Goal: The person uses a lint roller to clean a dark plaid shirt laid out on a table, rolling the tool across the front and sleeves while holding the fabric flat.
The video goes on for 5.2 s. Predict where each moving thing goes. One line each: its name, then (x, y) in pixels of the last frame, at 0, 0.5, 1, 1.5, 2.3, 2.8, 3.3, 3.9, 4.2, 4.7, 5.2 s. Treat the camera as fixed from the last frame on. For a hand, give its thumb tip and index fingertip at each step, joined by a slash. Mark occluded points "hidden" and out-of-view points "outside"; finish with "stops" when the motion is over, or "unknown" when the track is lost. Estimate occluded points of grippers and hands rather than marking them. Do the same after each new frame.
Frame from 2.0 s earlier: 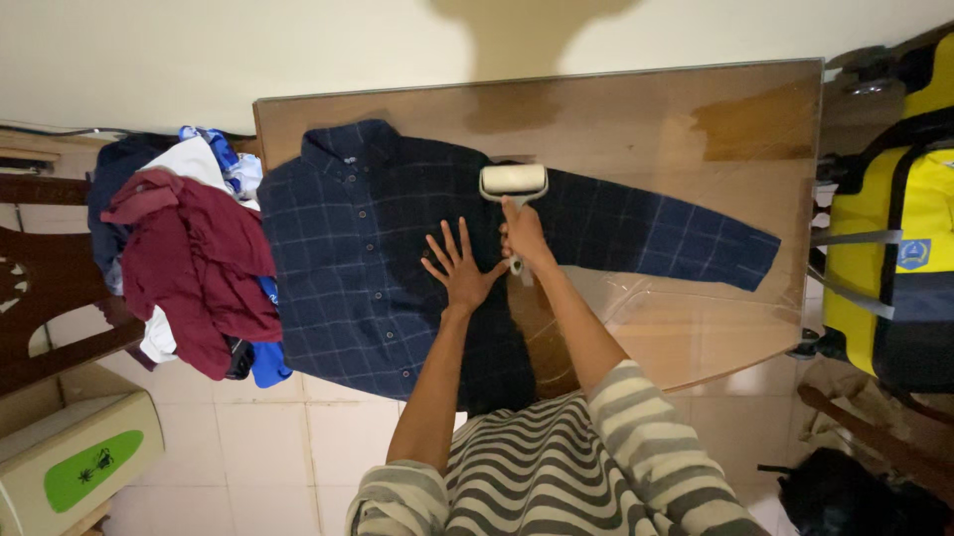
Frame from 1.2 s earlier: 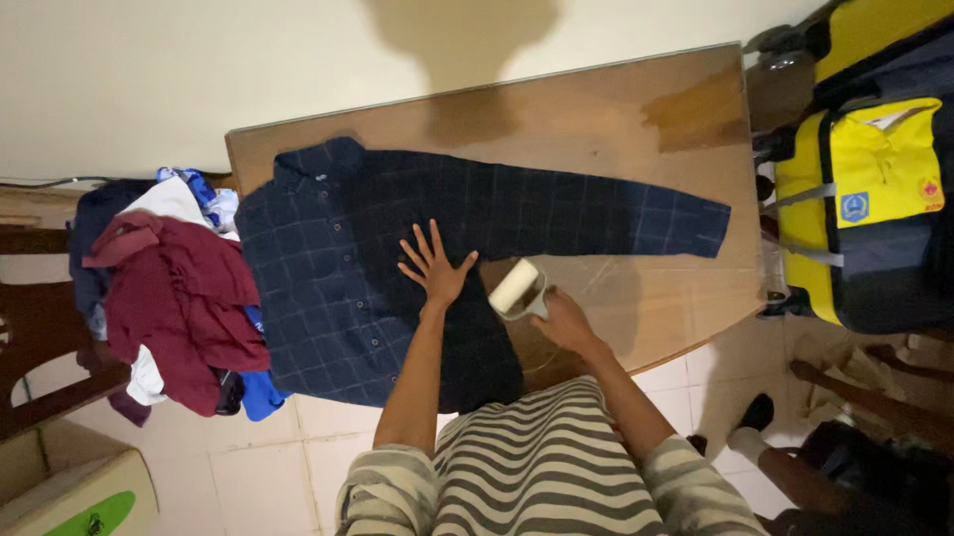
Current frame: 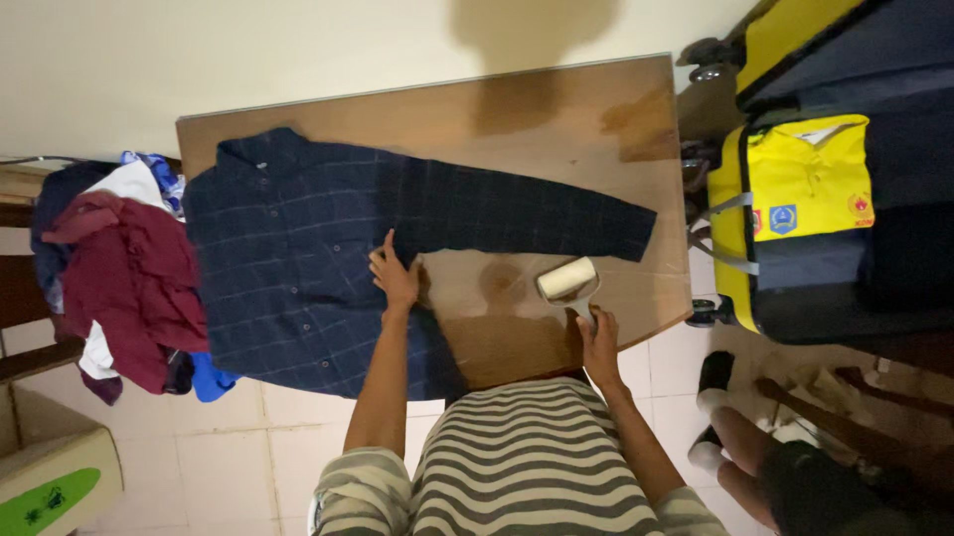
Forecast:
white lint roller: (571, 287) (565, 291) (565, 291) (565, 291) (565, 291) (565, 291) (572, 294) (471, 196) (511, 188) (574, 196) (596, 203)
dark navy plaid shirt: (316, 265) (318, 260) (325, 256) (334, 248) (441, 237) (431, 242) (431, 242) (430, 249) (452, 245) (514, 238) (545, 242)
left hand: (420, 260)/(389, 231) (411, 251)/(388, 226) (409, 247)/(394, 224) (421, 222)/(408, 203) (556, 220)/(556, 196) (489, 253)/(487, 233) (462, 275)/(423, 245) (489, 297)/(432, 266) (508, 297)/(455, 261) (561, 303)/(514, 260) (504, 269)/(471, 246)
right hand: (581, 320)/(592, 308) (640, 261)/(650, 261) (633, 186)/(653, 179) (700, 107)/(714, 104) (874, 129)/(904, 116) (602, 301)/(608, 287) (575, 320)/(592, 306) (494, 208)/(499, 193) (528, 205)/(531, 188) (585, 216)/(592, 191) (606, 223)/(614, 202)

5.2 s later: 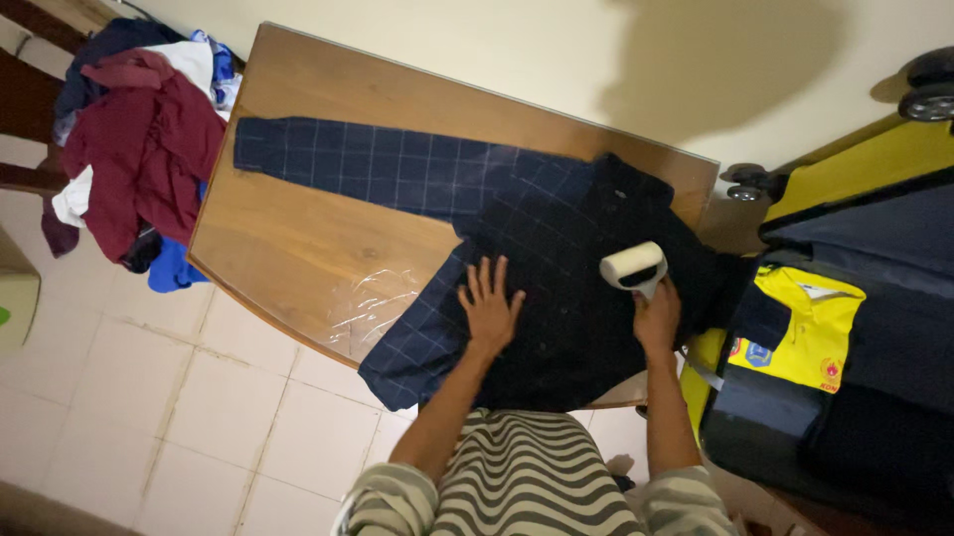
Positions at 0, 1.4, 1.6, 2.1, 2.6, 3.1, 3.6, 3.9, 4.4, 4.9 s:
white lint roller: (635, 270) (594, 281) (576, 280) (515, 255) (467, 235) (472, 213) (493, 171) (505, 160) (527, 120) (472, 205)
dark navy plaid shirt: (566, 283) (591, 304) (580, 301) (573, 285) (580, 255) stops
left hand: (525, 294)/(504, 260) (436, 225)/(416, 189) (394, 210)/(379, 177) (339, 197)/(325, 165) (428, 210)/(415, 161) (445, 224)/(428, 166) stops
right hand: (634, 291)/(649, 275) (597, 310)/(615, 295) (578, 306)/(591, 301) (507, 278)/(512, 276) (461, 243)/(464, 254) (461, 224)/(463, 235) (480, 181)/(477, 192) (490, 170)/(488, 182) (515, 137)/(514, 154) (464, 226)/(464, 239)

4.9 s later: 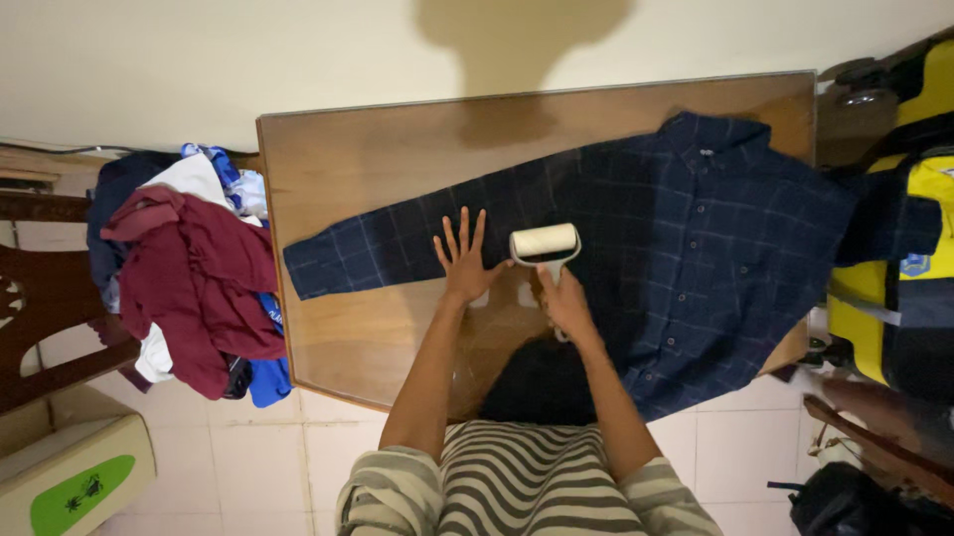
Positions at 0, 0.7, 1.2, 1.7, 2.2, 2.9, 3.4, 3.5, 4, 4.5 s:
white lint roller: (546, 249) (539, 214) (561, 170) (603, 229) (591, 238) (540, 237) (505, 241) (507, 242) (504, 245) (500, 248)
left hand: (513, 266)/(479, 215) (511, 270)/(478, 217) (513, 273)/(481, 218) (573, 300)/(568, 265) (599, 309)/(588, 280) (613, 309)/(600, 277) (624, 306)/(609, 275) (610, 305)/(603, 276) (573, 302)/(558, 273) (565, 300)/(550, 271)
right hand: (539, 267)/(540, 277) (527, 232)/(526, 242) (554, 188)/(558, 202) (618, 235)/(638, 256) (602, 242)/(630, 240) (554, 237)/(587, 237) (518, 240)/(552, 236) (517, 241)/(548, 234) (514, 242)/(551, 234) (511, 246)/(545, 238)

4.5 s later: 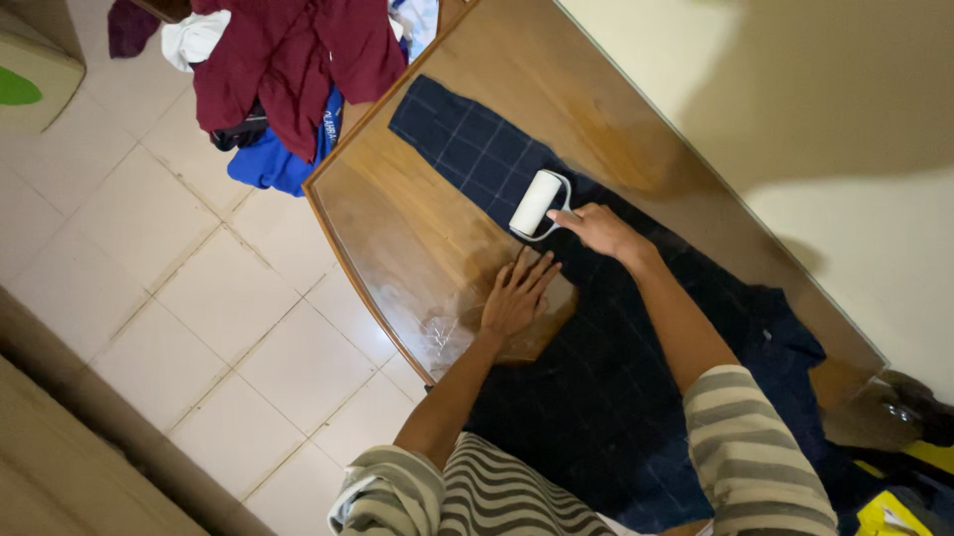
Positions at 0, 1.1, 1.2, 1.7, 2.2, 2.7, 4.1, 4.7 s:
white lint roller: (541, 207) (465, 163) (466, 165) (440, 149) (420, 141) (497, 189) (414, 233) (399, 157)
left hand: (544, 295)/(558, 263) (497, 268)/(501, 234) (481, 255)/(482, 225) (496, 251)/(502, 218) (497, 256)/(500, 224) (488, 249)/(486, 215) (345, 182)/(352, 168) (355, 187)/(371, 148)
right hand: (553, 214)/(580, 236) (473, 169)/(502, 194) (475, 169)/(505, 196) (448, 154)/(471, 179) (426, 146)/(447, 170) (486, 222)/(493, 204) (404, 252)/(412, 253) (382, 166)/(397, 178)

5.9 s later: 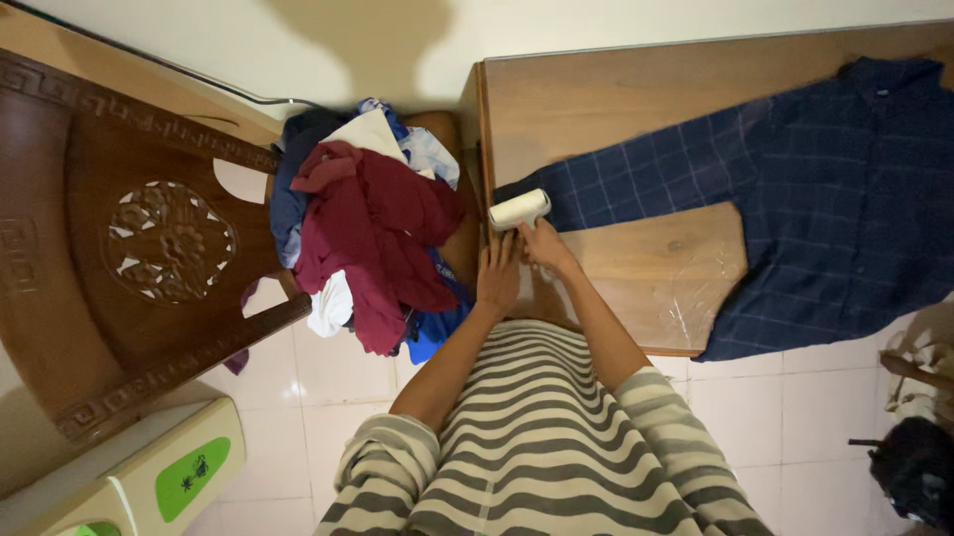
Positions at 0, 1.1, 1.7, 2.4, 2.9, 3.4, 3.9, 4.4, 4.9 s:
white lint roller: (520, 213) (548, 249) (590, 222) (621, 223) (589, 209) (597, 198) (677, 165) (700, 158) (774, 127)
left hand: (515, 266)/(518, 236) (517, 248)/(504, 232) (540, 257)/(536, 220) (567, 255)/(548, 219) (557, 251)/(535, 209) (557, 244)/(533, 210) (562, 235)/(533, 205) (641, 222)/(625, 168) (641, 219)/(624, 167)
right hand: (519, 222)/(524, 230) (526, 250)/(518, 254) (573, 219)/(567, 224) (605, 227)/(622, 214) (574, 218)/(596, 207) (578, 209)/(606, 206) (651, 178)/(676, 169) (668, 171)/(695, 170) (736, 147)/(765, 141)

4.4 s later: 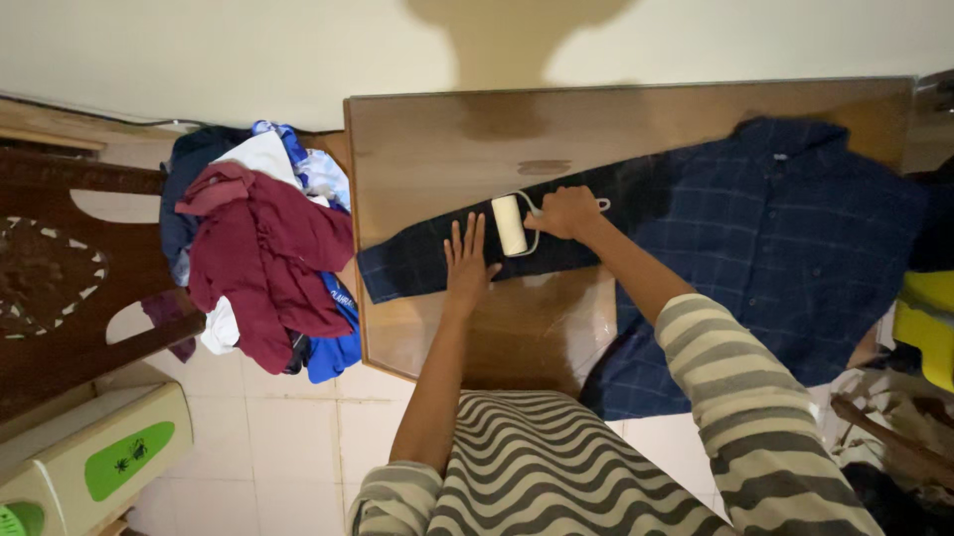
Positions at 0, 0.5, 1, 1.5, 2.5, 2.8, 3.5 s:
white lint roller: (519, 223) (593, 194) (659, 183) (652, 229) (494, 301) (489, 301) (454, 324)
left hand: (501, 267)/(479, 216) (500, 265)/(479, 215) (499, 265)/(477, 215) (496, 266)/(476, 221) (502, 348)/(492, 320) (492, 342)/(488, 317) (596, 319)/(602, 305)
right hand: (525, 219)/(557, 217) (592, 197)/(625, 189) (656, 189)/(691, 183) (651, 235)/(648, 249) (487, 304)/(507, 293) (480, 305)/(500, 291) (798, 317)/(782, 317)

